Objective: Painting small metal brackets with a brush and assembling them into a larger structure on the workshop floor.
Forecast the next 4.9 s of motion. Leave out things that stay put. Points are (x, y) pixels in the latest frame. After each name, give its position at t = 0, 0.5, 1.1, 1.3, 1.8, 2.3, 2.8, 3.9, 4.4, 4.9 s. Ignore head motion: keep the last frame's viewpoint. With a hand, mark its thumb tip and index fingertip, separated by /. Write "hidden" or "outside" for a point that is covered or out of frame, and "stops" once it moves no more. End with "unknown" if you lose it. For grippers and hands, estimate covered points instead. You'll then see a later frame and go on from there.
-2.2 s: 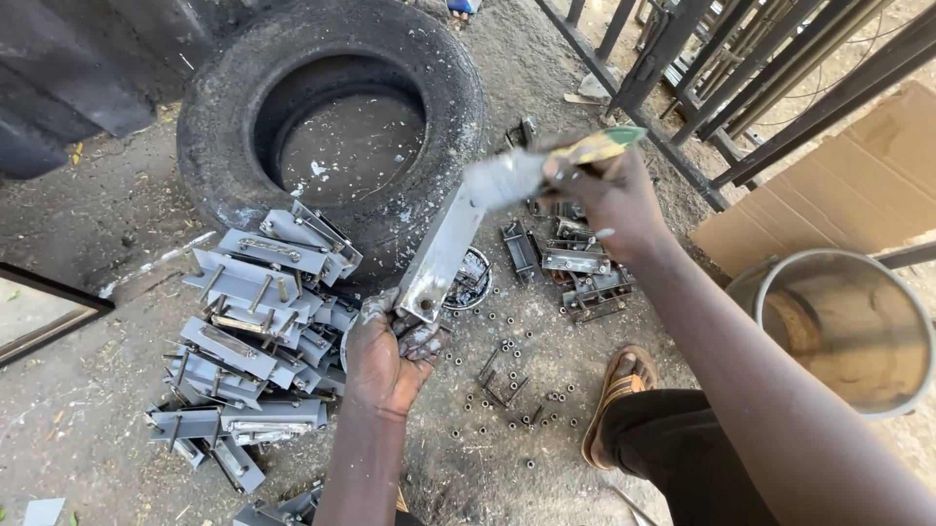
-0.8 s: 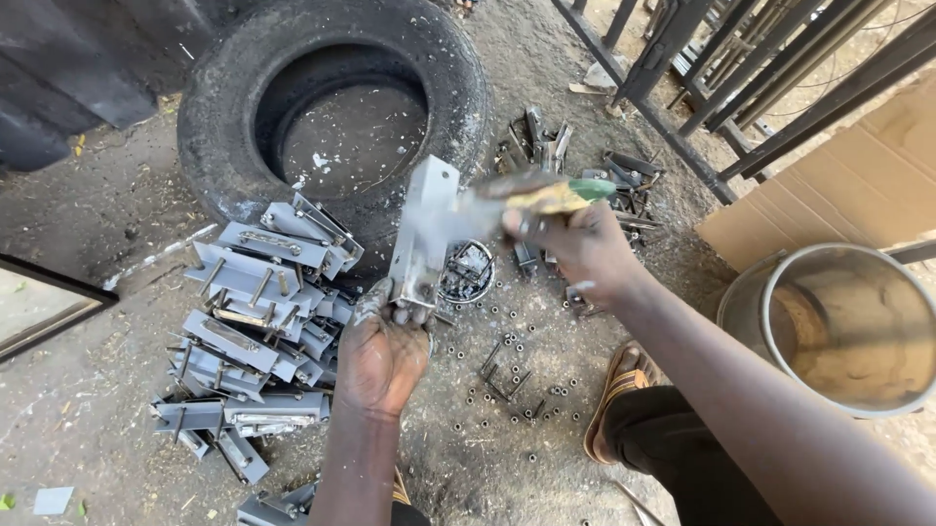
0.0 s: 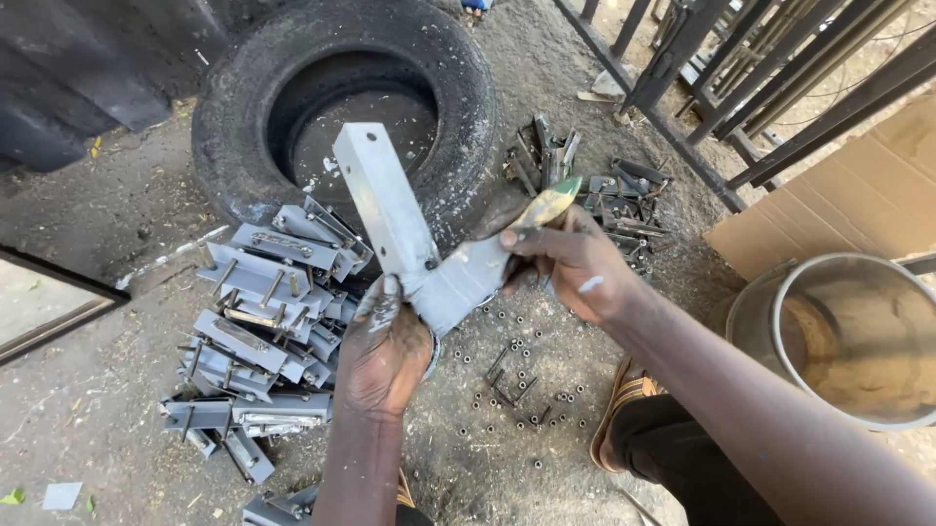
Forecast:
gray metal angle bracket: (385, 202) (397, 211) (390, 207) (421, 203) (385, 200) (416, 203) (407, 202) (453, 223) (484, 242) (475, 255)
paintbrush with green-tipped yellow handle: (497, 251) (511, 264) (517, 230) (535, 172) (509, 237) (521, 250) (562, 217) (552, 251) (560, 222) (533, 245)
left hand: (390, 276)/(400, 261) (387, 284)/(391, 283) (393, 289)/(399, 283) (408, 291)/(419, 280) (382, 287)/(389, 273) (403, 293)/(409, 276) (398, 302)/(403, 277) (439, 303)/(453, 295) (455, 320)/(468, 300) (449, 320)/(455, 317)
right hand: (518, 242)/(498, 219) (503, 281)/(486, 266) (524, 227)/(506, 213) (547, 183)/(534, 161) (526, 263)/(497, 242) (523, 260)/(499, 240) (558, 242)/(535, 199) (540, 248)/(518, 245) (569, 235)/(543, 219) (546, 265)/(516, 237)

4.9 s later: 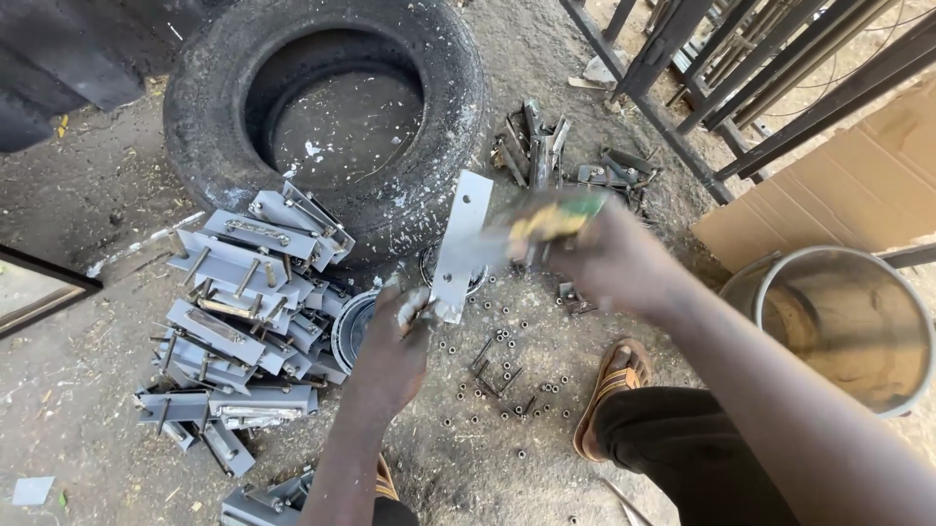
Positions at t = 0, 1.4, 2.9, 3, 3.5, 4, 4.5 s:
gray metal angle bracket: (461, 245) (441, 286) (385, 282) (343, 288) (201, 295) (182, 297) (210, 276)
paintbrush with green-tipped yellow handle: (519, 237) (467, 282) (437, 312) (445, 279) (379, 329) (360, 332) (391, 309)
left hand: (433, 312)/(439, 309) (428, 312)/(425, 317) (379, 341)/(388, 333) (324, 353)/(332, 335) (208, 350)/(220, 331) (185, 347)/(208, 324) (209, 333)/(235, 312)
right hand: (531, 258)/(502, 227) (489, 276)/(460, 270) (441, 313)/(423, 296) (432, 287)/(434, 269) (380, 330)/(390, 322) (352, 337)/(376, 349) (399, 305)/(399, 301)

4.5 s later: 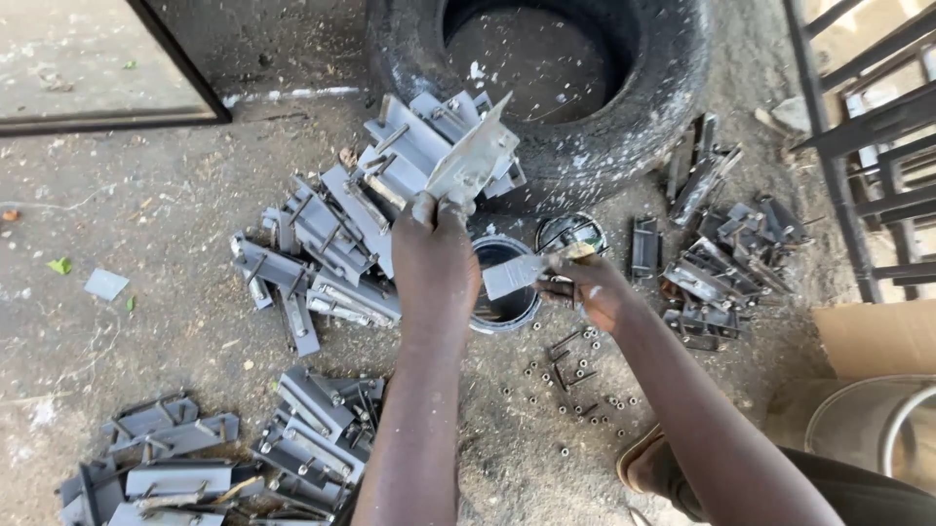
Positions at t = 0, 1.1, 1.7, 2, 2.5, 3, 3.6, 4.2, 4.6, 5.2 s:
gray metal angle bracket: (471, 158) (681, 218) (686, 208) (689, 209) (696, 247) (671, 245) (691, 237) (696, 240) (695, 228) (670, 194)
paintbrush with green-tipped yellow handle: (541, 264) (797, 205) (818, 187) (849, 192) (823, 209) (764, 221) (762, 217) (776, 211) (807, 187) (874, 167)
left hand: (453, 216)/(465, 205) (649, 251)/(650, 247) (635, 241)/(644, 242) (632, 244)/(638, 243) (641, 260)/(650, 270) (636, 258)/(642, 274) (659, 252)/(661, 262) (658, 250)/(667, 267) (633, 245)/(651, 253) (598, 232)/(617, 241)
right hand: (555, 265)/(549, 260) (818, 198)/(796, 194) (849, 185)/(830, 179) (870, 196)/(847, 190) (833, 228)/(819, 197) (768, 229)/(766, 200) (785, 243)/(774, 201) (777, 238)/(768, 193) (814, 224)/(804, 177) (868, 196)/(867, 159)

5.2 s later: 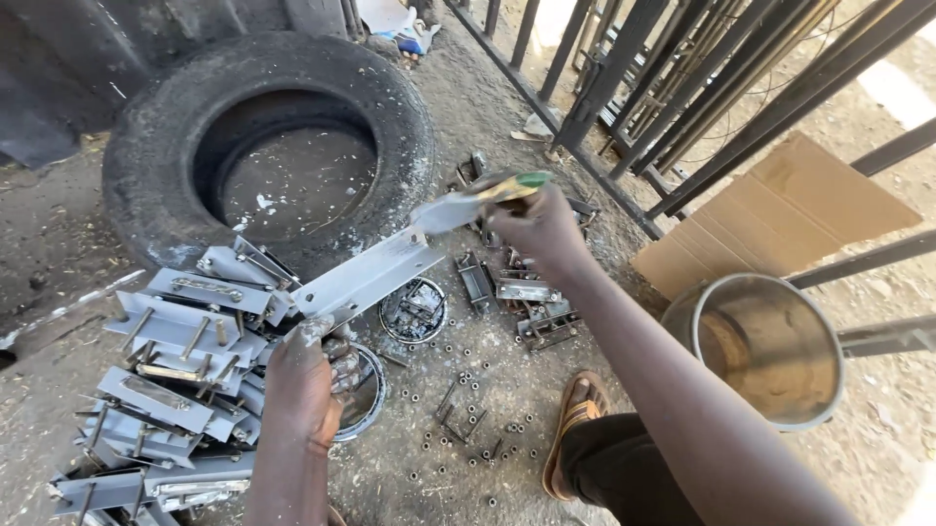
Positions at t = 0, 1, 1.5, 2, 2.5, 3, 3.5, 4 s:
gray metal angle bracket: (366, 278) (353, 281) (387, 285) (377, 293) (360, 284) (358, 279) (375, 286) (362, 308)
paintbrush with green-tipped yellow handle: (480, 200) (471, 199) (444, 225) (393, 266) (419, 243) (477, 200) (424, 230) (379, 283)
left hand: (312, 340)/(344, 334) (310, 328)/(314, 335) (350, 320)/(370, 318) (361, 327)/(366, 344) (338, 323)/(357, 322) (315, 316)/(343, 326) (330, 315)/(354, 313) (335, 317)/(354, 321)
right hand: (485, 222)/(476, 195) (481, 227)/(475, 191) (450, 244)/(438, 214) (398, 282)/(398, 260) (435, 270)/(424, 249) (480, 209)/(473, 190) (425, 246)/(420, 226) (415, 276)/(399, 255)

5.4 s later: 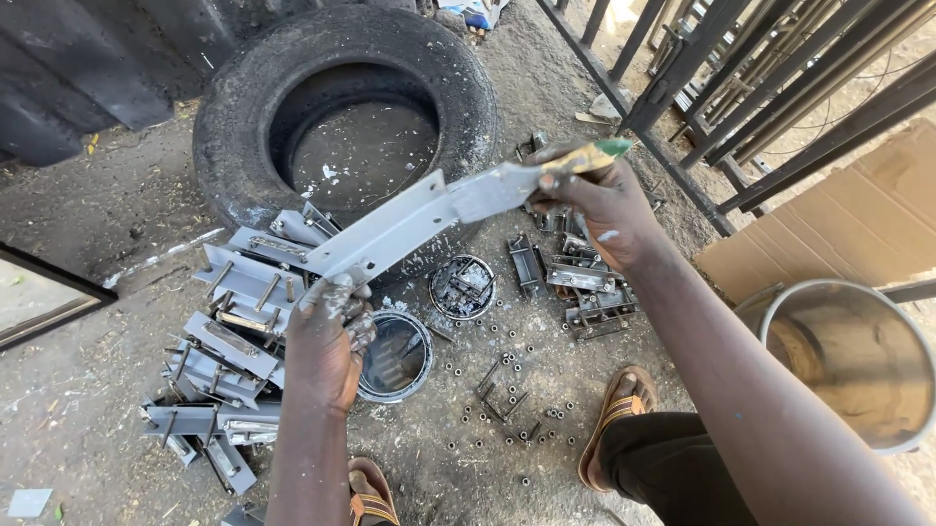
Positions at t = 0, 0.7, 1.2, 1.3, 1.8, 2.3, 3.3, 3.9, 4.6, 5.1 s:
gray metal angle bracket: (380, 234) (378, 257) (420, 288) (422, 288) (416, 323) (398, 332) (363, 352) (398, 314) (419, 271) (431, 272)
paintbrush with green-tipped yellow handle: (538, 177) (488, 255) (501, 240) (507, 242) (508, 334) (550, 443) (554, 265) (510, 358) (489, 345) (494, 338)
narrow metal plate with two bolts: (487, 378) (487, 378) (487, 378) (487, 378) (487, 378) (486, 371) (516, 275) (483, 285) (420, 283) (428, 273)
left hand: (346, 281)/(363, 279) (359, 309)/(376, 299) (376, 323)/(380, 299) (373, 328)/(380, 303) (382, 352)/(382, 333) (344, 370)/(347, 339) (351, 370)/(354, 376) (361, 367)/(363, 356) (393, 324)/(388, 318) (404, 325)/(399, 317)
right hand: (545, 183)/(541, 162) (484, 281)/(475, 279) (484, 273)/(475, 273) (495, 269)/(489, 271) (507, 348)/(512, 346) (505, 414)/(501, 408) (544, 289)/(536, 270) (475, 307)/(477, 308) (472, 286)/(474, 278) (477, 274)/(476, 270)

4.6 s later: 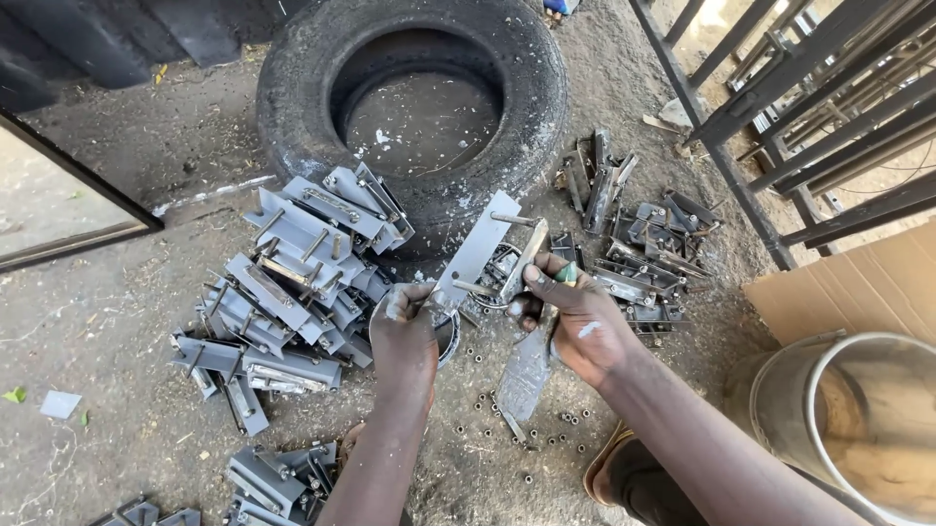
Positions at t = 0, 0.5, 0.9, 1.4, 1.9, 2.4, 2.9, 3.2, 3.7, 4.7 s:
gray metal angle bracket: (477, 250) (489, 253) (489, 259) (486, 251) (491, 248) (487, 257) (483, 257) (484, 254) (489, 255) (486, 276)
narrow metal plate with two bolts: (524, 260) (533, 251) (524, 253) (502, 258) (496, 259) (496, 261) (496, 267) (487, 268) (494, 263) (487, 279)
left hand: (443, 299)/(438, 292) (452, 302)/(449, 293) (457, 303)/(455, 293) (453, 303)/(450, 294) (461, 305)/(459, 295) (461, 312)/(462, 300) (458, 314)/(457, 301) (461, 319)/(463, 306) (466, 324)/(469, 309) (467, 335)/(468, 323)
right hand: (532, 274)/(535, 266) (540, 263)/(538, 258) (535, 257)/(529, 250) (531, 269)/(525, 260) (537, 260)/(531, 250) (543, 252)/(539, 245) (540, 257)/(534, 255) (537, 251)/(534, 253) (538, 248)/(538, 254) (525, 269)/(523, 267)

